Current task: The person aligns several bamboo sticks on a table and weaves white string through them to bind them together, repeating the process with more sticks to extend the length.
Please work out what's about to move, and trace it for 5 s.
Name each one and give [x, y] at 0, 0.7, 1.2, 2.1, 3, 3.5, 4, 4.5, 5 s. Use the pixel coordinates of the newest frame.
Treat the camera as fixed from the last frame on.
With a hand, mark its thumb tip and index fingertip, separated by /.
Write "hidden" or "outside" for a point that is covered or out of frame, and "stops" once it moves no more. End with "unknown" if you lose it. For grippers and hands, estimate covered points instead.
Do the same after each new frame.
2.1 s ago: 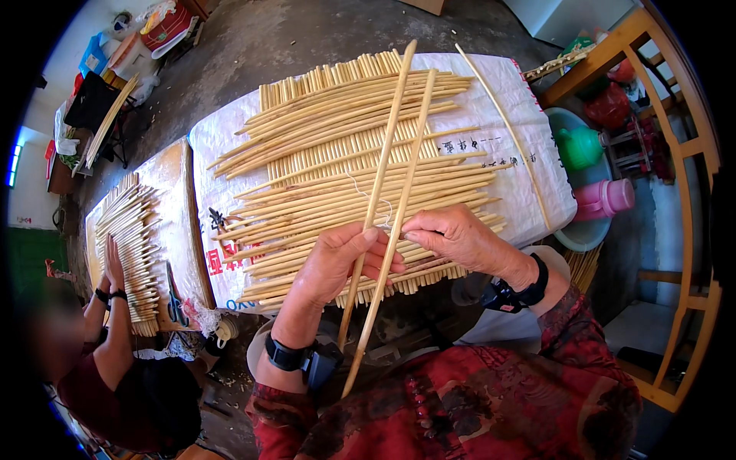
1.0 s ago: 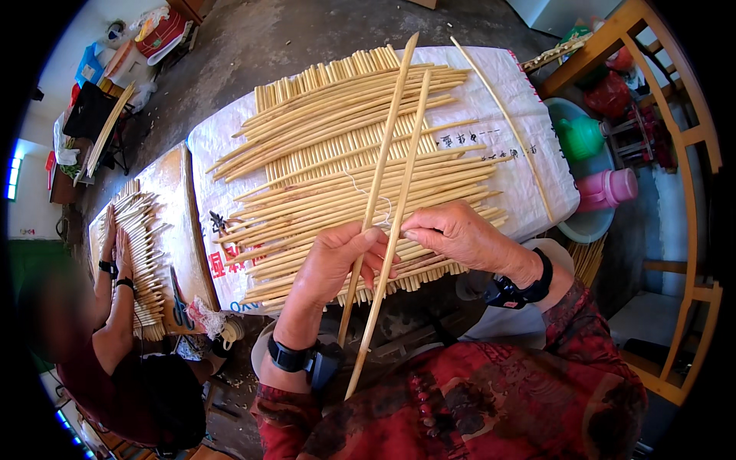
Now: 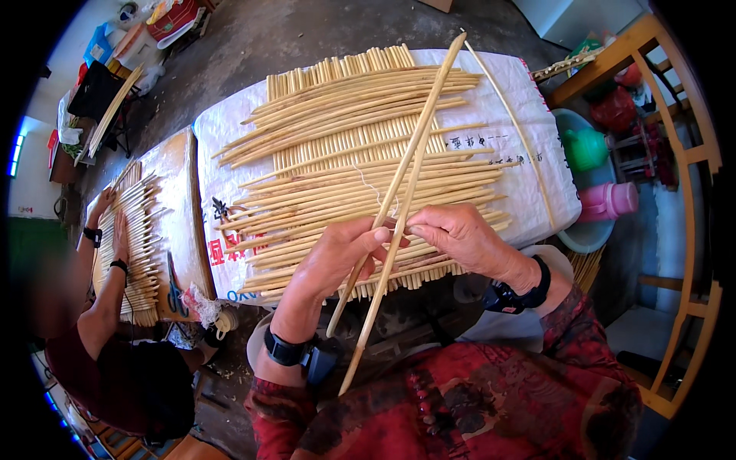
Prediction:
pair of bamboo sticks: [394, 208] [401, 208] [400, 210] [398, 205] [409, 148] [375, 173] [377, 172] [386, 166] [373, 169]
white string with needle: [382, 207] [380, 202] [378, 198] [380, 198] [399, 202] [394, 196] [394, 198] [394, 193] [390, 193]
left hand: [382, 223]/[395, 234] [380, 231]/[385, 237] [388, 234]/[385, 241] [382, 235]/[384, 243] [355, 209]/[354, 199] [305, 182]/[326, 171] [301, 183]/[319, 173] [287, 185]/[303, 172] [289, 182]/[307, 172]
right hand: [417, 231]/[407, 225] [421, 228]/[412, 224] [418, 219]/[410, 216] [403, 218]/[392, 220] [466, 121]/[451, 128] [453, 141]/[438, 145] [463, 140]/[440, 147] [481, 130]/[462, 136] [480, 134]/[464, 138]

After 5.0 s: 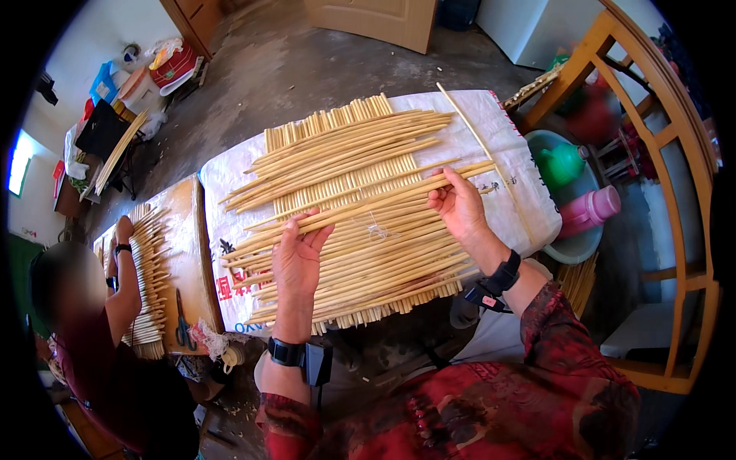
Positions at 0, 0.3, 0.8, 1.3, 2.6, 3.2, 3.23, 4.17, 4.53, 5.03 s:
pair of bamboo sticks: [359, 208] [358, 208] [358, 208] [377, 214] [382, 220] [379, 228] [378, 229] [376, 226] [351, 205] [350, 204]
white string with needle: [376, 229] [378, 229] [378, 230] [383, 232] [390, 225] [353, 221] [352, 222] [356, 225] [358, 241] [359, 235]
left hand: [289, 222]/[303, 214] [289, 222]/[302, 215] [288, 222]/[303, 216] [327, 225]/[326, 216] [381, 228]/[382, 236] [374, 239]/[368, 233] [374, 239]/[368, 232] [374, 239]/[366, 245] [349, 218]/[341, 224] [359, 215]/[354, 215]
right hand: [450, 167]/[437, 173] [452, 166]/[437, 173] [453, 166]/[438, 173] [459, 152]/[445, 164] [399, 226]/[398, 219] [394, 229]/[383, 226] [393, 230]/[382, 226] [379, 216]/[376, 230] [370, 202]/[377, 199] [349, 184]/[357, 184]

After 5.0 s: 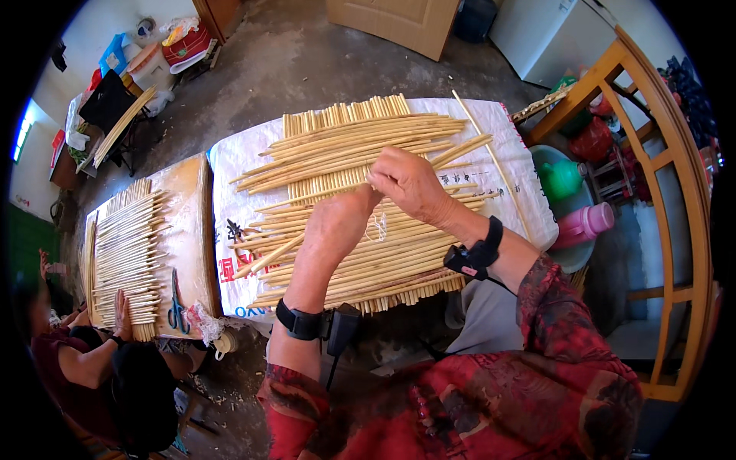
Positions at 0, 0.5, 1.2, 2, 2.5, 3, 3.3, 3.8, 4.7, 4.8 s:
pair of bamboo sticks: [370, 194] [360, 192] [358, 189] [359, 188] [356, 193] [357, 194] [359, 195] [359, 191] [365, 191] [365, 191]
white string with needle: [381, 223] [429, 114] [370, 176] [369, 177] [365, 184] [363, 175] [361, 170] [361, 170] [433, 127] [441, 125]
left hand: [379, 206]/[372, 205] [360, 199]/[350, 203] [358, 193]/[349, 196] [359, 195]/[351, 197] [357, 195]/[350, 195] [357, 197]/[348, 199] [357, 198]/[347, 201] [348, 191]/[341, 185] [375, 217]/[365, 188] [374, 217]/[364, 188]
right hand: [375, 173]/[382, 174] [469, 22]/[459, 21] [374, 170]/[374, 167] [371, 175]/[368, 169] [371, 184]/[372, 181] [368, 159]/[373, 158] [365, 153]/[368, 154] [366, 155]/[371, 158] [504, 51]/[489, 49] [519, 48]/[503, 44]

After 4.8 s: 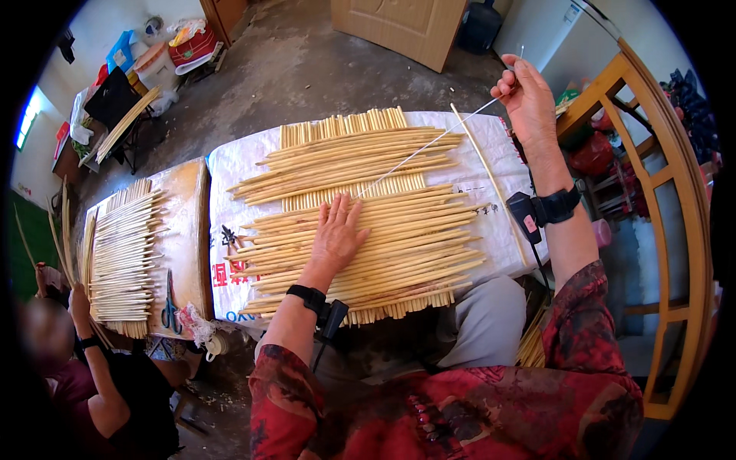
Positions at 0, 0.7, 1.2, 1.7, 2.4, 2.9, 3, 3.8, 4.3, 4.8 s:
pair of bamboo sticks: hidden hidden hidden hidden hidden [347, 185] [347, 185] [344, 180] [344, 178] [343, 170]
white string with needle: [435, 140] [469, 144] [468, 153] [438, 160] [507, 131] [403, 241] [395, 239] [384, 222] stops
left hand: [366, 229]/[357, 200] [367, 228]/[358, 201] [377, 195]/[372, 170] [409, 207]/[420, 209] [337, 195]/[342, 192] [330, 219]/[329, 220] [329, 216]/[328, 216] [319, 192]/[320, 190] [328, 184]/[327, 182] [324, 175]/[326, 173]
right hand: [516, 63]/[499, 59] [549, 54]/[532, 49] [491, 115]/[465, 113] [491, 111]/[463, 107] [580, 78]/[556, 58] [420, 199]/[415, 205] [399, 223]/[399, 228] [381, 270]/[382, 267] [384, 269]/[380, 267] [378, 269]/[377, 266]

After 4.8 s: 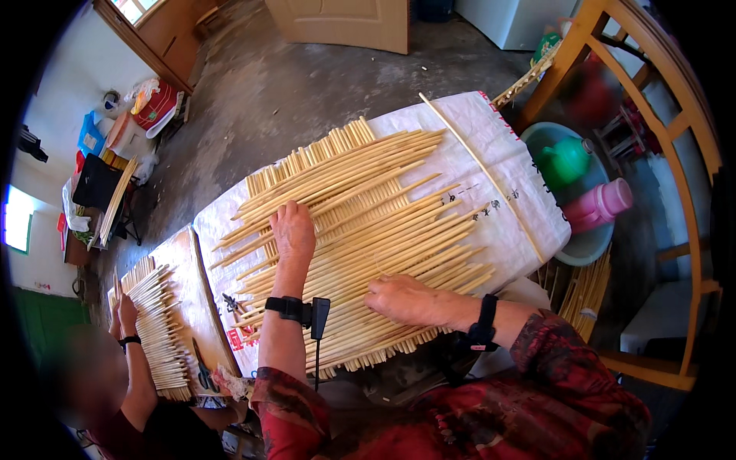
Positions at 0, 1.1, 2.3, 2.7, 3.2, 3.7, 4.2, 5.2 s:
pair of bamboo sticks: [320, 207] [321, 214] [291, 254] [251, 262] [226, 290] [204, 296] [303, 273] [345, 227]
white string with needle: [376, 255] [376, 255] [376, 255] [376, 255] [394, 284] [404, 262] [383, 297] [390, 282]
left hand: [302, 217]/[304, 214] [305, 219]/[306, 212] [281, 264]/[281, 255] [258, 272]/[255, 272] [236, 288]/[237, 290] [216, 293]/[227, 299] [320, 292]/[333, 295] [369, 310]/[369, 295]
right hand: [378, 306]/[377, 303] [383, 309]/[379, 306] [384, 311]/[381, 309] [384, 306]/[384, 302] [362, 254]/[356, 248] [350, 211]/[348, 205] [323, 212]/[315, 222] [430, 170]/[422, 180]

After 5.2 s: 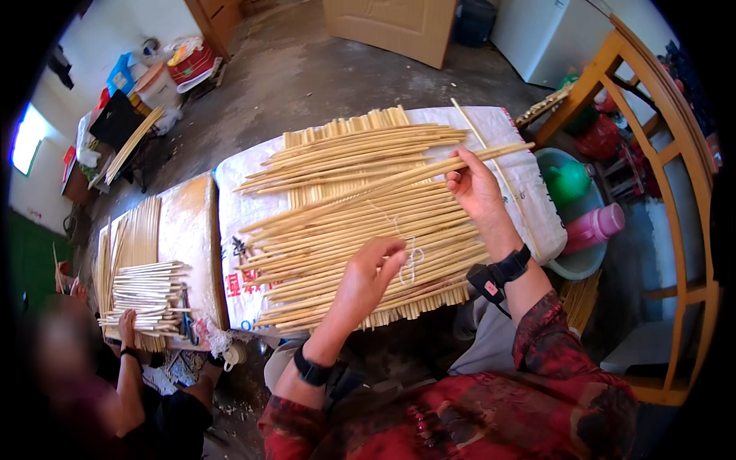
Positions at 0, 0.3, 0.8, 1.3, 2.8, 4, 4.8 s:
pair of bamboo sticks: [377, 187] [362, 204] [366, 200] [376, 199] [376, 201] [374, 203] [390, 201]
left hand: [395, 253]/[396, 240] [316, 210]/[329, 198] [312, 207]/[325, 201] [299, 205]/[318, 201] [294, 212]/[305, 207] [291, 209]/[301, 209] [300, 210]/[311, 207]
right hand: [463, 149]/[454, 157] [452, 164]/[443, 171] [470, 162]/[454, 163] [469, 170]/[459, 170] [455, 176]/[446, 178] stops

